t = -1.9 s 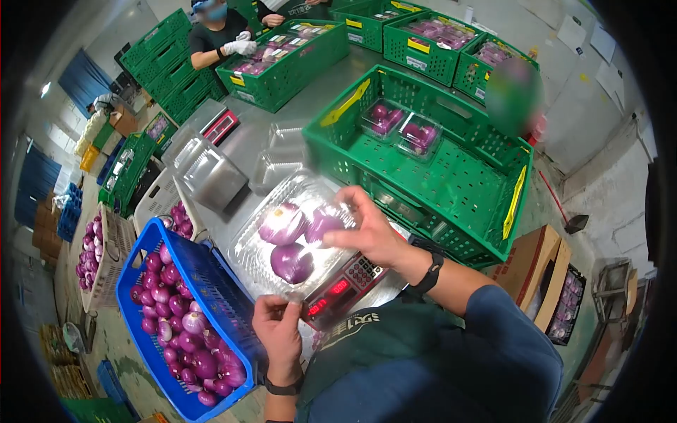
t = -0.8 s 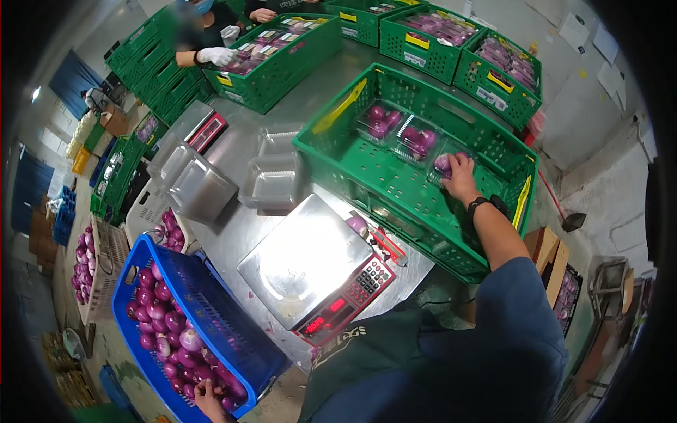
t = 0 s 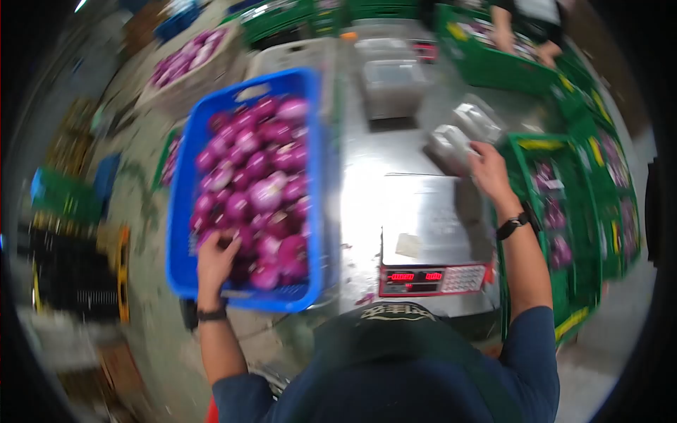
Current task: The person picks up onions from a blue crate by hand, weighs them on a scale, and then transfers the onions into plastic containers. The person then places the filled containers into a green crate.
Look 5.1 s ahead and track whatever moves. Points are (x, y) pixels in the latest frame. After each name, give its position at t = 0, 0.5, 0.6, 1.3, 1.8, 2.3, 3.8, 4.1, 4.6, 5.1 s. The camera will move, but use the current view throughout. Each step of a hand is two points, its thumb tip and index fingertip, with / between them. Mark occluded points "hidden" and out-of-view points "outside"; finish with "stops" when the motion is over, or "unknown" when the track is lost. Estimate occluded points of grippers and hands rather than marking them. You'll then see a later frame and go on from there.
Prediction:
clear plastic clamshell container: (457, 143) (466, 133) (468, 131) (432, 207) (437, 213) stops
light purple onion: hidden hidden hidden (211, 238) (394, 250) (503, 261) hidden hidden hidden hidden
large red onion: hidden hidden hidden hidden hidden hidden (385, 236) (397, 240) (409, 232) (420, 230)
dark red onion: hidden hidden hidden hidden hidden hidden hidden hidden (217, 209) (232, 208)
left hand: (239, 242)/(234, 238) (218, 238)/(209, 227) (212, 241)/(207, 227) (208, 242)/(214, 213) (302, 260)/(299, 240) (205, 235)/(198, 216) (221, 216)/(200, 216) (218, 213)/(205, 206) (212, 187)/(215, 187) (300, 180)/(298, 181)
right hand: (471, 154)/(472, 144) (445, 143)/(453, 146) (449, 142)/(459, 146) (378, 260)/(382, 233) (377, 269)/(389, 226) (500, 269)/(510, 247) (367, 250)/(382, 211) (379, 251)/(397, 216) (395, 244)/(415, 206) (410, 241)/(428, 204)

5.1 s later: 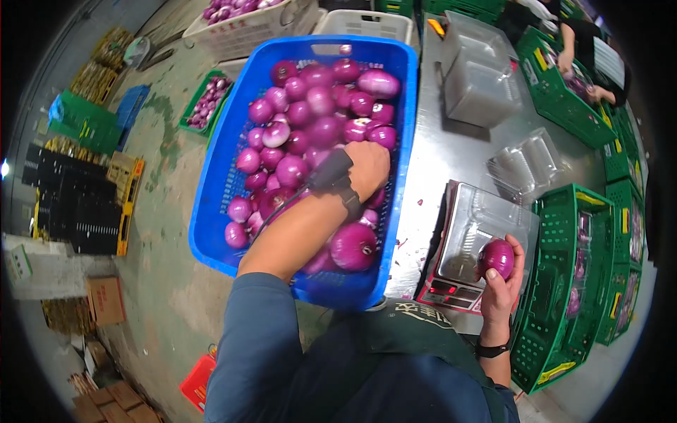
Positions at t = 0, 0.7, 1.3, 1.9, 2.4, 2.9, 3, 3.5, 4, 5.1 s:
clear plastic clamshell container: (489, 233) (489, 233) (489, 233) (486, 247) (480, 236) (490, 242) stops
large red onion: (496, 258) (520, 267) (496, 268) (494, 266) (494, 266) (494, 266) (494, 266) (494, 266) (494, 266) (499, 274)
dark red onion: (298, 178) (358, 194) (435, 239) (479, 266) stops
glossy red onion: hidden (375, 145) (501, 251) (499, 250) (499, 250) (497, 249) (496, 249) (496, 247) (530, 258) hidden
small purple onion: hidden hidden hidden hidden hidden hidden hidden (237, 212) (232, 192) (501, 258)
left hand: (376, 163)/(372, 164) (398, 166)/(401, 136) (506, 272)/(520, 240) (467, 267)/(465, 251) (468, 289)/(462, 269) (427, 299)/(425, 282) (343, 261)/(336, 248) (231, 221)/(229, 203) (236, 204)/(232, 178) (494, 273)/(511, 251)
right hand: (492, 270)/(509, 235) (530, 283)/(549, 265) (510, 285)/(525, 263) (541, 247)/(541, 242) (531, 223)/(539, 214) (506, 260)/(514, 246) (500, 262)/(508, 243) (493, 250)/(507, 240) (539, 262)/(539, 248) (517, 294)/(524, 285)

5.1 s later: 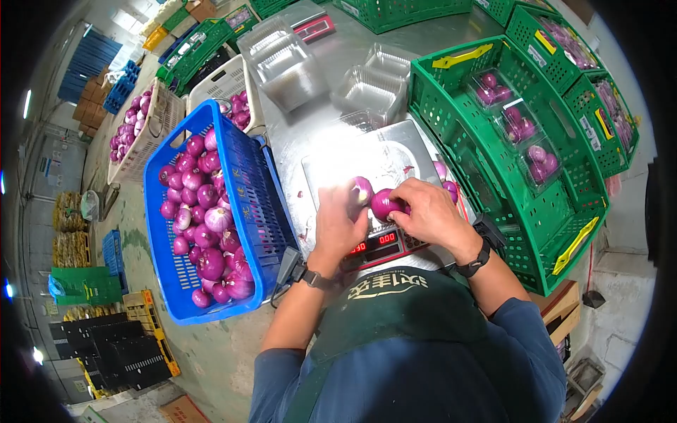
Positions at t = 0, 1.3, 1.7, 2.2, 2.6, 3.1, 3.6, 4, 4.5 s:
clear plastic clamshell container: (365, 180) (365, 197) (367, 200) (369, 200) (364, 185) (531, 134) (559, 202) stops
large red onion: (386, 204) (380, 206) (384, 205) (388, 203) (406, 183) (568, 151) hidden hidden hidden
dark red onion: (346, 214) (346, 214) (349, 220) (352, 228) (355, 228) (522, 158) hidden hidden hidden
glossy red onion: hidden (402, 152) (409, 186) (417, 234) (433, 231) (562, 204) (552, 195) (546, 189) (287, 279)
small purple onion: (361, 191) (352, 197) (353, 198) (353, 199) (346, 183) (537, 118) hidden hidden hidden
left hand: (362, 210)/(351, 181) (340, 254)/(335, 247) (328, 253)/(327, 251) (346, 258)/(333, 254) (362, 274)/(353, 257) (340, 263)/(333, 253) (292, 237)/(287, 238) (319, 248)/(320, 239) (267, 273)/(285, 249)
right hand: (395, 212)/(397, 198) (377, 132)/(378, 127) (411, 240)/(397, 186) (418, 213)/(413, 219) (433, 198)/(443, 206) (583, 177)/(584, 190) (583, 197)/(588, 211) (552, 156)/(561, 150) (317, 185)/(316, 169)

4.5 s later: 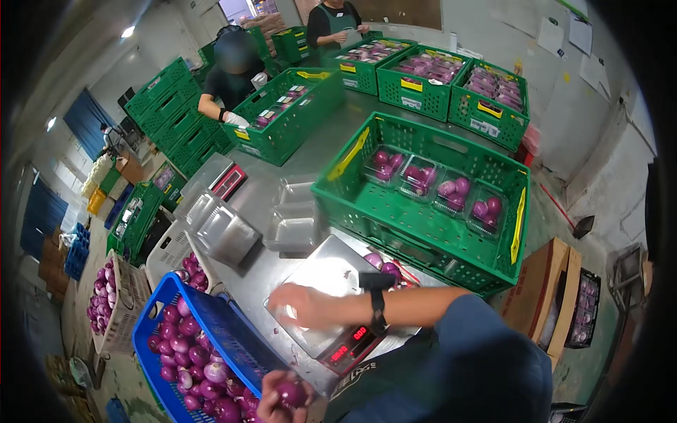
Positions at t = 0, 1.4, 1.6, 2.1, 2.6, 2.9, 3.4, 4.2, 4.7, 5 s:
clear plastic clamshell container: hidden (295, 216) (282, 222) (314, 293) (313, 299) stops
glossy red onion: (291, 393) (254, 401) (251, 397) (249, 385) (270, 368) (293, 327) (301, 318) (325, 300) (340, 283) (364, 267)
white and purple onion: hidden hidden hidden hidden (163, 404) (171, 388) (173, 374) (168, 362) (214, 383) (305, 340)
round red onion: hidden hidden hidden hidden hidden hidden hidden (155, 345) (190, 356) (283, 312)
left hand: (272, 392)/(277, 372) (239, 406)/(236, 390) (235, 404)/(233, 388) (249, 389)/(235, 370) (251, 397)/(251, 378) (176, 391)/(168, 383) (170, 371)/(168, 365) (150, 347)/(160, 344) (179, 364)/(192, 348) (296, 315)/(277, 299)
right hand: (279, 320)/(273, 308) (282, 242)/(289, 240) (282, 245)/(288, 240) (314, 319)/(316, 310) (275, 387)/(251, 364) (289, 334)/(285, 315) (293, 324)/(297, 306) (311, 313)/(318, 288) (332, 301)/(332, 270) (358, 282)/(359, 250)

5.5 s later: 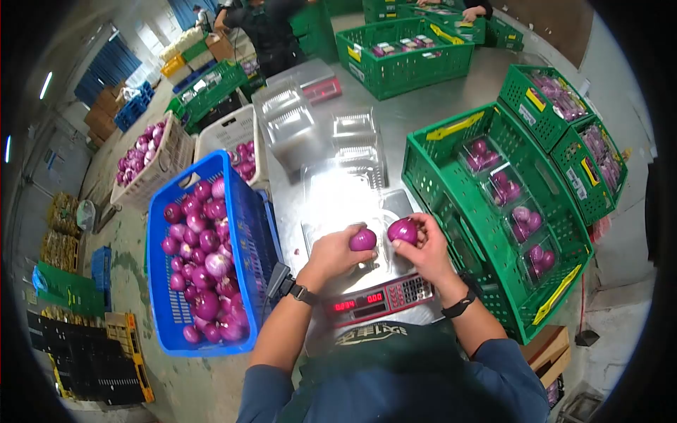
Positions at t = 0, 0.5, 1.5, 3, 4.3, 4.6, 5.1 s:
clear plastic clamshell container: (347, 227) (347, 227) (353, 262) (356, 246) (452, 167) stops
glossy red onion: (403, 233) (379, 237) (343, 266) (348, 245) hidden hidden hidden
white and purple onion: hidden hidden (333, 289) (354, 285) hidden hidden hidden
round red onion: (363, 240) (369, 266) (362, 283) (388, 250) hidden hidden hidden
left hand: (372, 253)/(362, 229) (373, 281)/(365, 261) (307, 303)/(300, 295) (348, 322)/(341, 310) (220, 324)/(217, 328) (220, 323)/(217, 327) (192, 327)/(186, 328)
right hand: (396, 242)/(409, 219) (371, 244)/(381, 228) (386, 230)/(391, 222) (397, 259)/(415, 224) (442, 157)/(452, 146) (381, 178)/(388, 163) (345, 178)/(350, 177)

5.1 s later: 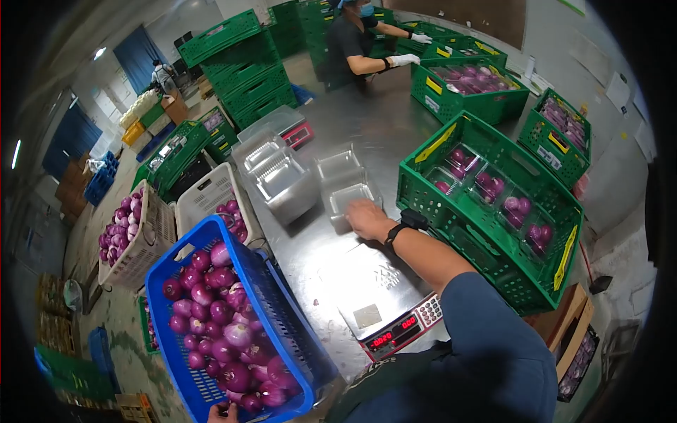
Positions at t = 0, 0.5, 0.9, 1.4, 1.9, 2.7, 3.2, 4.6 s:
clear plastic clamshell container: (350, 198) (351, 194) (378, 256) (373, 280) stops
large pale purple onion: hidden hidden hidden hidden (212, 385) (351, 317) (348, 318) (394, 297)
left hand: (233, 404)/(226, 406) (223, 401)/(218, 403) (210, 403)/(202, 403) (233, 409)/(226, 400) (206, 385)/(215, 371) (202, 360)/(195, 348) (212, 359)/(199, 342) (375, 301)/(370, 280)
right hand: (349, 219)/(353, 216) (347, 212)/(354, 207) (367, 285)/(374, 274) (364, 340)/(360, 327) (287, 380)/(256, 353) (345, 321)/(351, 302) (340, 320)/(346, 301) (398, 307)/(389, 286)

